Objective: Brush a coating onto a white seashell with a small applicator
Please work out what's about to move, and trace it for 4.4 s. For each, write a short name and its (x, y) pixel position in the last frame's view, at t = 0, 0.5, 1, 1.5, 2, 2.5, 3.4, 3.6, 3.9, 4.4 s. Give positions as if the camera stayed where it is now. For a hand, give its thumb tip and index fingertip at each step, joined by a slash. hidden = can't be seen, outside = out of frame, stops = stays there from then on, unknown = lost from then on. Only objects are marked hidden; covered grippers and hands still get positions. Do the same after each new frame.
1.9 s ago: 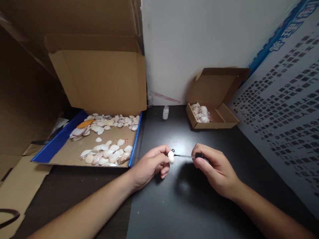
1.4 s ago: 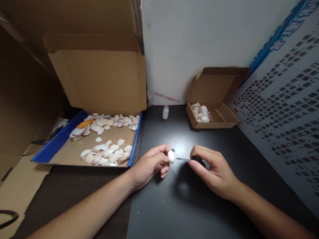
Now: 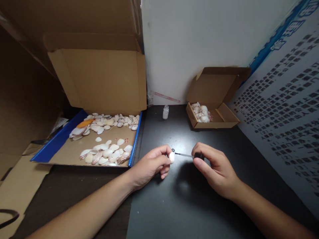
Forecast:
black-capped applicator brush: (191, 156) (190, 161) (192, 156) (190, 159) (191, 158) (190, 158) (188, 162) (191, 158) (191, 156) (190, 160)

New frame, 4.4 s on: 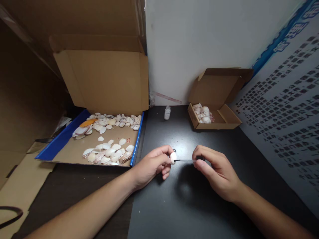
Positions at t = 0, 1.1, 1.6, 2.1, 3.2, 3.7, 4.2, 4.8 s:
right hand: (193, 158)/(198, 168) (191, 168)/(197, 173) (191, 169)/(197, 173) (195, 162)/(197, 170) (195, 163)/(197, 170) (192, 162)/(198, 169) stops

